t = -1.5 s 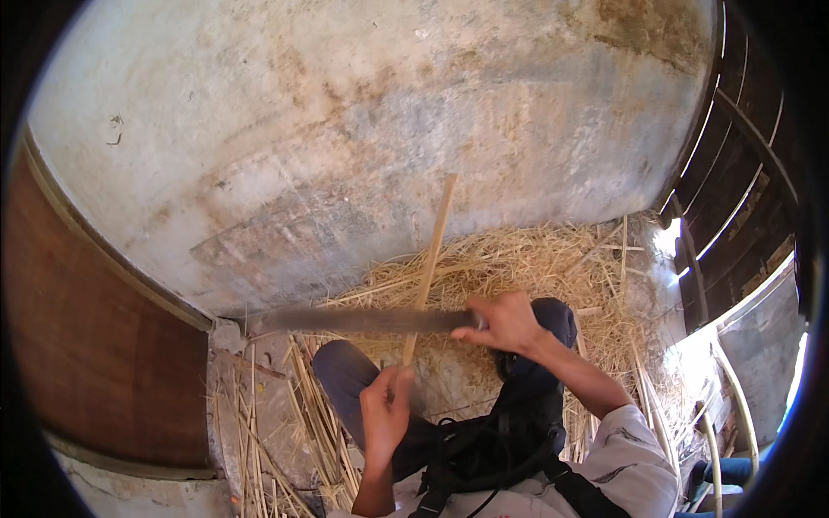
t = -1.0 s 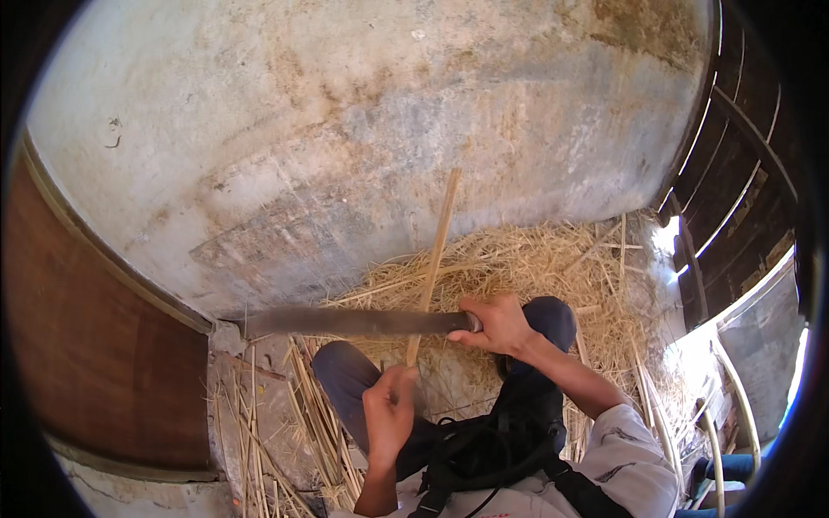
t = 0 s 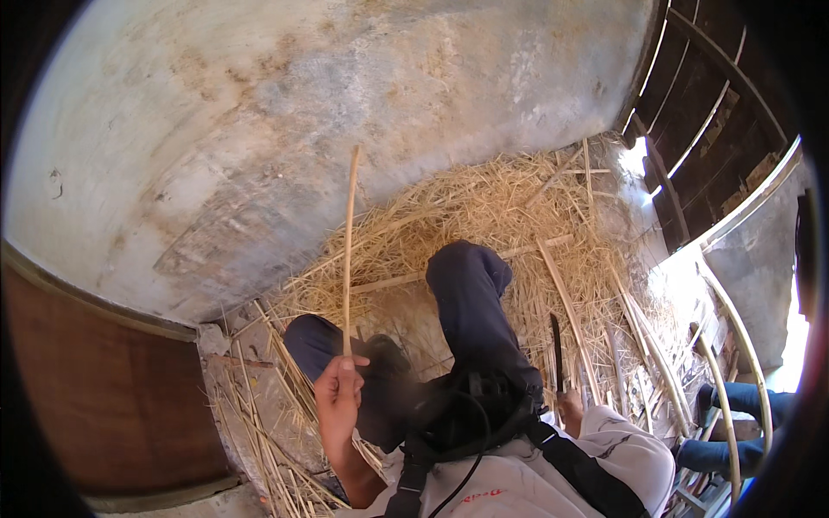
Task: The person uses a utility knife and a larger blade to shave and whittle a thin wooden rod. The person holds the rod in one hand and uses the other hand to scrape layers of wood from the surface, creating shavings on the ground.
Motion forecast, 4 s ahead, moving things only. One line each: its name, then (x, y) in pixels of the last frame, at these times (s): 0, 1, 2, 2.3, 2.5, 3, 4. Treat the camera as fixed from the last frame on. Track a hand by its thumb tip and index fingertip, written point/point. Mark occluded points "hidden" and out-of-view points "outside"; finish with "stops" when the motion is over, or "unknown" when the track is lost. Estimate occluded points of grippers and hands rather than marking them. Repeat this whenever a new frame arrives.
thin wooden strip: (347, 254) (369, 248) (364, 248) (343, 243) (335, 245) (330, 242) (372, 244)
large dark machete: (560, 365) (565, 365) (565, 365) (564, 349) (562, 360) (555, 375) (557, 368)
green utility knife: hidden hidden hidden hidden hidden (511, 376) (527, 362)
right hand: (559, 397)/(565, 396) (526, 393)/(532, 385) (522, 362)/(524, 356) (558, 355)/(558, 346) (546, 382)/(573, 364) (564, 409)/(580, 410) (525, 374)/(525, 370)

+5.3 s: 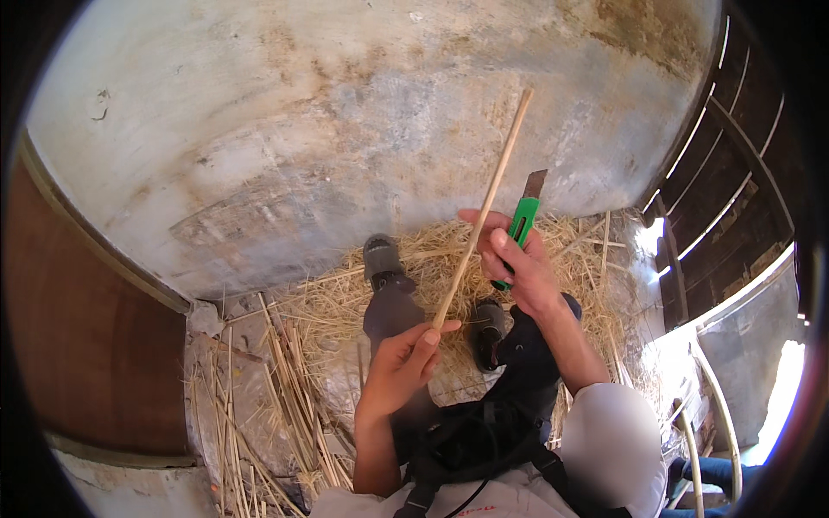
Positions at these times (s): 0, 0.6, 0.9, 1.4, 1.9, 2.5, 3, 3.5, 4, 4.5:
thin wooden strip: (486, 210) (449, 195) (455, 199) (450, 191) (445, 182) (430, 189) (444, 224) (428, 188) (448, 200) (438, 223)
green utility knife: (521, 224) (483, 195) (481, 227) (483, 259) (456, 287) (448, 284) (526, 182) (463, 275) (460, 263) (468, 237)
left hand: (435, 332)/(455, 324) (414, 333)/(410, 313) (424, 321)/(415, 301) (424, 311)/(417, 294) (424, 314)/(419, 293) (413, 315)/(409, 302) (422, 338)/(415, 323) (410, 316)/(406, 301) (423, 327)/(420, 308) (415, 342)/(413, 328)
right hand: (490, 233)/(465, 223) (445, 207)/(431, 203) (474, 213)/(461, 211) (473, 259)/(472, 249) (453, 298)/(454, 270) (443, 294)/(449, 267) (514, 180)/(515, 176) (455, 285)/(460, 264) (453, 270)/(459, 253) (464, 235)/(469, 223)

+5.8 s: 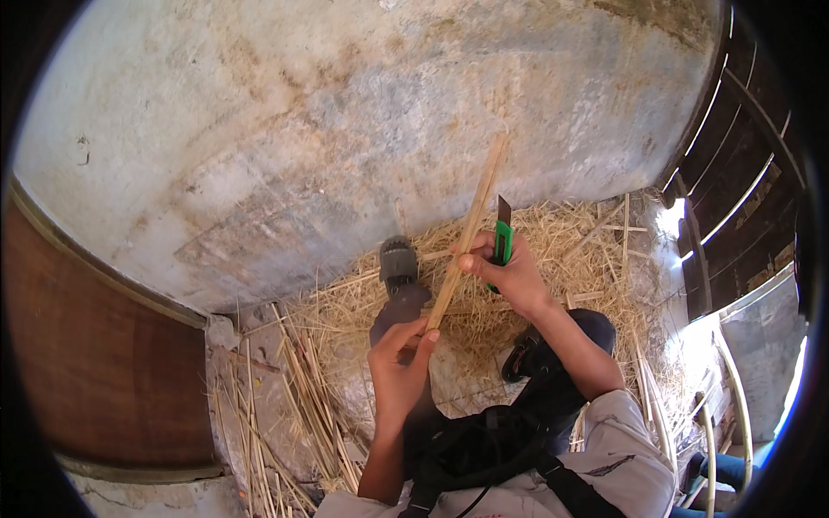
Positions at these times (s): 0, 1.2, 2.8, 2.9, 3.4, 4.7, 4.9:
thin wooden strip: (469, 236) (462, 243) (461, 265) (471, 250) (470, 242) (425, 243) (430, 268)
green utility knife: (501, 241) (502, 243) (502, 237) (509, 232) (513, 242) (455, 263) (472, 211)
left hand: (435, 337)/(429, 319) (427, 334)/(429, 329) (440, 345)/(441, 324) (433, 350)/(441, 336) (433, 352)/(438, 337) (412, 356)/(415, 343) (416, 376)/(419, 363)
right hand: (458, 262)/(463, 261) (458, 266)/(462, 258) (461, 256)/(473, 251) (468, 248)/(480, 246) (469, 256)/(468, 251) (450, 272)/(458, 252) (469, 216)/(473, 204)

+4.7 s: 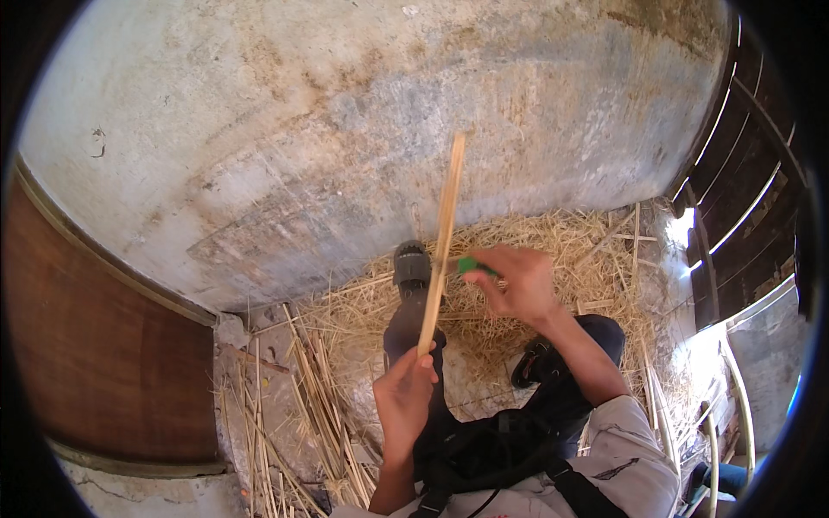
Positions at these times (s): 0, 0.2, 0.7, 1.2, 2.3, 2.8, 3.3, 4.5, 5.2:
thin wooden strip: (443, 246) (447, 271) (443, 284) (483, 278) (440, 221) (436, 222) (418, 234) (452, 268) (442, 276)
green utility knife: (473, 265) (489, 216) (533, 202) (535, 214) (451, 328) (450, 323) (476, 284) (493, 228) (528, 192)
left hand: (428, 356)/(431, 344) (431, 377)/(433, 365) (421, 383)/(426, 371) (450, 383)/(446, 360) (418, 354)/(424, 337) (418, 349)/(430, 335) (407, 351)/(418, 338) (429, 380)/(439, 369) (420, 380)/(423, 367)
right hand: (468, 274)/(475, 256) (487, 220)/(490, 209) (526, 181)/(509, 194) (502, 221)/(497, 223) (449, 344)/(447, 319) (452, 334)/(453, 311) (465, 299)/(465, 271) (483, 236)/(491, 224) (524, 192)/(528, 195)

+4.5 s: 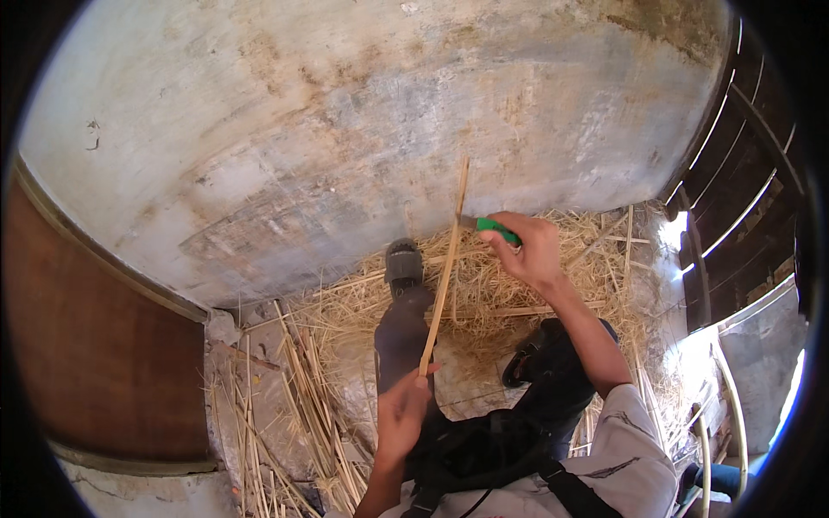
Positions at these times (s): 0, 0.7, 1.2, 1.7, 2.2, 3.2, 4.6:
thin wooden strip: (448, 265) (438, 274) (439, 244) (441, 239) (436, 244) (459, 283) (449, 266)
green utility knife: (491, 227) (526, 192) (454, 310) (454, 306) (457, 289) (507, 204) (493, 247)
left hand: (424, 378)/(434, 367) (414, 378)/(417, 365) (419, 362)/(417, 343) (422, 359)/(426, 343) (420, 362)/(429, 347) (427, 392)/(435, 378) (426, 376)/(417, 358)
right hand: (480, 234)/(488, 222) (523, 192)/(526, 195) (448, 325)/(451, 301) (447, 320)/(455, 297) (449, 300)/(457, 281) (498, 209)/(502, 202) (459, 268)/(456, 270)

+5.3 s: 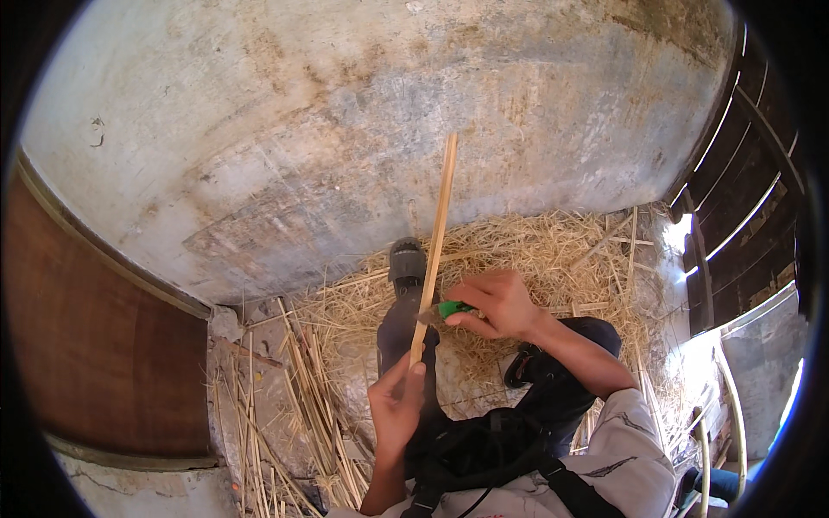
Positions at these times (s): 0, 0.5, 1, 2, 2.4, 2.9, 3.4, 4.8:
thin wooden strip: (435, 249) (429, 235) (434, 241) (449, 280) (452, 294) (445, 279) (469, 279) (472, 284)
green utility knife: (452, 308) (449, 311) (459, 293) (491, 226) (500, 206) (521, 223) (514, 234) (512, 237)
left hand: (422, 367)/(419, 347) (419, 357)/(418, 337) (421, 361)/(421, 343) (429, 388)/(431, 372) (430, 398)/(432, 385) (419, 387)/(421, 373) (427, 383)/(426, 367) (434, 384)/(453, 391)
right hand: (448, 323)/(453, 299) (443, 326)/(449, 302) (450, 305)/(460, 285) (483, 230)/(488, 223) (495, 207)/(500, 205) (497, 220)/(485, 224) (481, 248)/(473, 245) (479, 257)/(477, 241)

